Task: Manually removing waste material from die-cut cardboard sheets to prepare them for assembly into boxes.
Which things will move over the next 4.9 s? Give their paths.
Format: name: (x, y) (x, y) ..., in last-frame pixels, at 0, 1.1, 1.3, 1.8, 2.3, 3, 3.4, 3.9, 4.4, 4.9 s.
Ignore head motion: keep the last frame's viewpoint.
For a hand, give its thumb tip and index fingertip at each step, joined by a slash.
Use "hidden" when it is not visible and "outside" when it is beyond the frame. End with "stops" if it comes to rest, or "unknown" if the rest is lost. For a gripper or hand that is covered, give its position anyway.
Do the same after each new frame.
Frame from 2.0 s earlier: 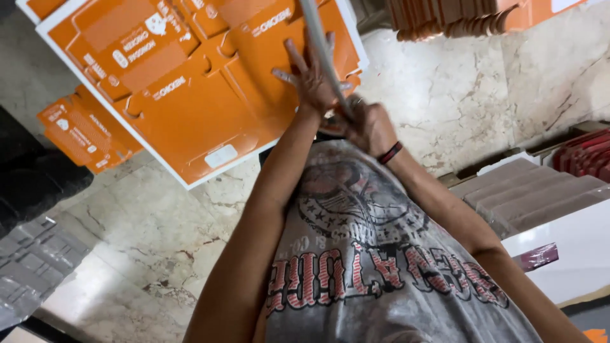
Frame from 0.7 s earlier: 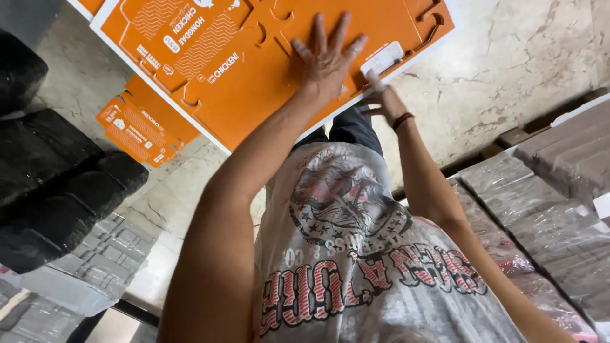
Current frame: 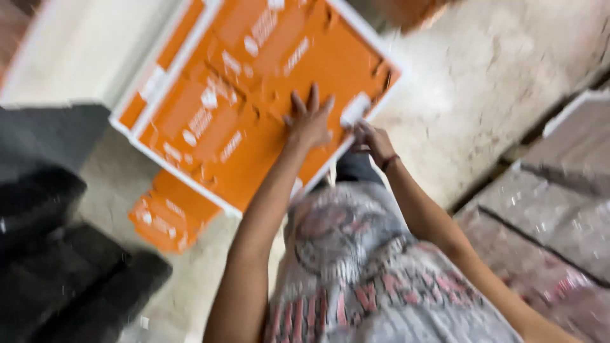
bundle of orange box blanks: (307, 63) (312, 52) (348, 35) outside outside outside outside hidden hidden hidden
orange and white cardboard waste frame: (262, 105) (255, 105) (258, 100) (257, 109) (259, 98) (259, 98) (259, 98) (263, 95) (256, 115) (252, 121)
left hand: (332, 135)/(332, 96) (359, 139)/(346, 130) (366, 120)/(352, 120) (413, 59)/(384, 35) outside outside (341, 6)/outside (260, 223)/(252, 221) (281, 159)/(238, 156) (286, 150)/(241, 142)
right hand: (355, 121)/(354, 132) (379, 51)/(378, 57) (417, 22)/(416, 29) outside outside outside outside (327, 138)/(323, 140) (310, 155)/(313, 153) (302, 161)/(306, 157)

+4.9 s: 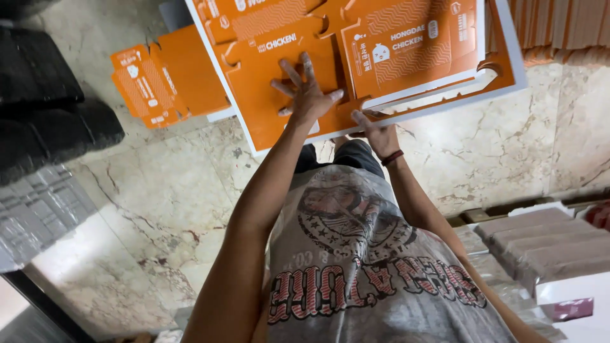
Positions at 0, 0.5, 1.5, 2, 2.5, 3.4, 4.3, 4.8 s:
orange and white cardboard waste frame: (334, 38) (334, 46) (336, 41) (357, 46) (353, 40) (353, 70) (350, 75) (335, 84)
bundle of orange box blanks: (278, 52) (281, 54) (281, 51) (298, 62) (295, 60) (299, 79) (293, 75) (286, 81)
left hand: (339, 93)/(301, 54) (343, 110)/(366, 102) (329, 102)/(341, 74) (355, 125)/(351, 83) (364, 112)/(352, 74) (310, 121)/(346, 116) (282, 113)/(325, 116) (274, 116)/(317, 118)
right hand: (353, 112)/(355, 111) (351, 116)/(356, 120) (385, 117)/(390, 118) (356, 109)/(378, 104) (355, 114)/(386, 112) (344, 128)/(342, 131) (322, 142)/(315, 134) (292, 134)/(289, 141)

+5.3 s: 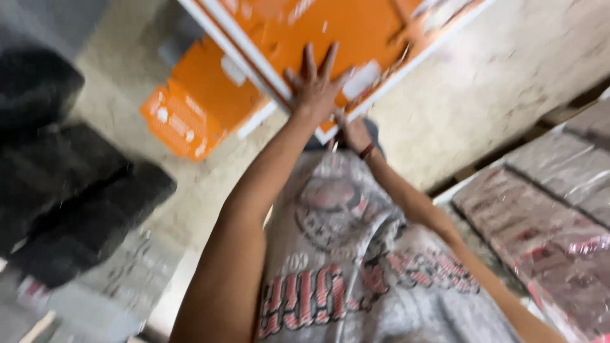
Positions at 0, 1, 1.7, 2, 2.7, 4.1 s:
orange and white cardboard waste frame: (372, 19) outside outside outside outside outside
bundle of orange box blanks: (319, 36) outside stops
left hand: (326, 98)/(352, 61) (297, 94)/(266, 74) (306, 55)/(263, 27) (282, 51)/(263, 26) (280, 38)/(253, 15) outside
right hand: (331, 106)/(325, 120) outside outside outside outside outside

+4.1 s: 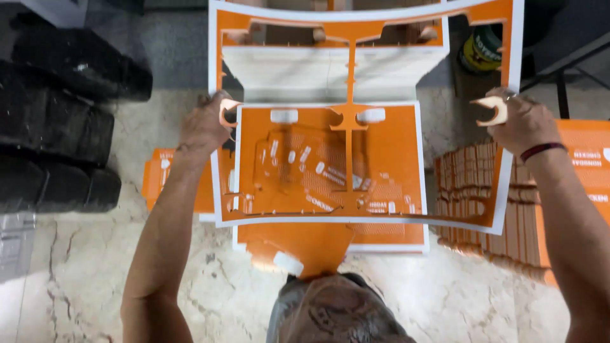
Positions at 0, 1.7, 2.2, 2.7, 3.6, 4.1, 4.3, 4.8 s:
orange and white cardboard waste frame: (351, 116) (335, 29) hidden hidden hidden hidden hidden hidden
bundle of orange box blanks: (310, 200) (310, 200) (308, 189) (299, 191) (305, 191) (235, 178) (169, 197) (180, 197)
left hand: (226, 127)/(230, 104) (227, 22)/(218, 18) (276, 206)/(252, 187) (274, 221)/(250, 211) (242, 204)/(236, 186) (195, 204)/(192, 194) (154, 233)/(148, 222) (176, 236)/(172, 231)
right hand: (495, 121)/(484, 100) (431, 77)/(444, 62) (339, 211)/(358, 187) (328, 218)/(343, 202) (346, 222)/(354, 208) (285, 189)/(280, 183) (217, 177)/(214, 160) (203, 174)/(213, 164)

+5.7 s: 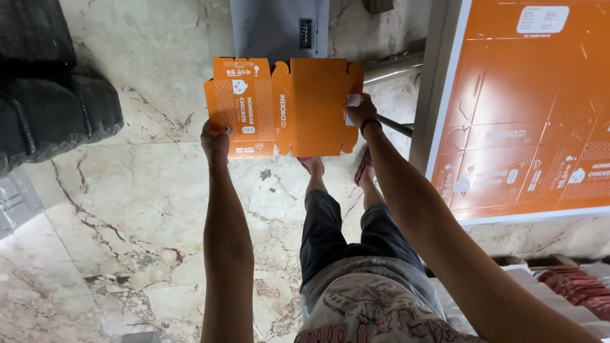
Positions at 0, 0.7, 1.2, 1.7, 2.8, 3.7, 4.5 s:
bundle of orange box blanks: (284, 108) (308, 127) stops
batch of orange die-cut sheets: (539, 114) (539, 114) (537, 115) (548, 118) (557, 122) (598, 144) (536, 157)
left hand: (230, 127)/(213, 114) (363, 194)/(352, 175) (433, 209)/(420, 191) (443, 208)/(433, 196) (434, 205)/(417, 194) (453, 223)/(450, 213) (559, 230)/(588, 190)
right hand: (342, 101)/(358, 94) (570, 199)/(575, 193) outside/(608, 177) outside outside outside (587, 232)/(575, 232)

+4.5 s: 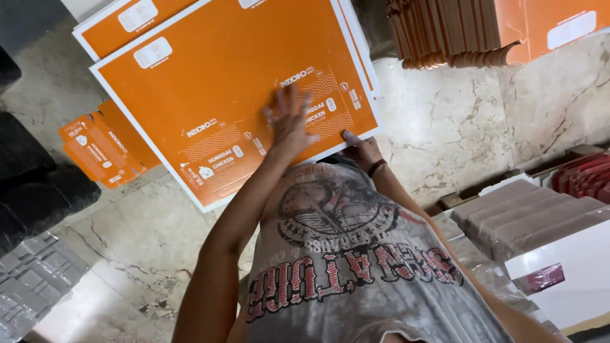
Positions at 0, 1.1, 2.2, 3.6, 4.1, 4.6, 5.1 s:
batch of orange die-cut sheets: (238, 91) (232, 86) (233, 79) (241, 111) (243, 120) (240, 121) (238, 112)
left hand: (316, 137)/(309, 93) (341, 92)/(335, 44) (331, 53)/(305, 14) (288, 122)/(289, 82) (239, 165)/(248, 127) (229, 160)/(248, 127) (259, 150)/(266, 103)
right hand: (344, 128)/(346, 131) (363, 103)/(353, 96) (355, 31)/(347, 77) (296, 148)/(295, 158) (260, 174)/(264, 183) (254, 175)/(261, 189) (270, 159)/(272, 159)

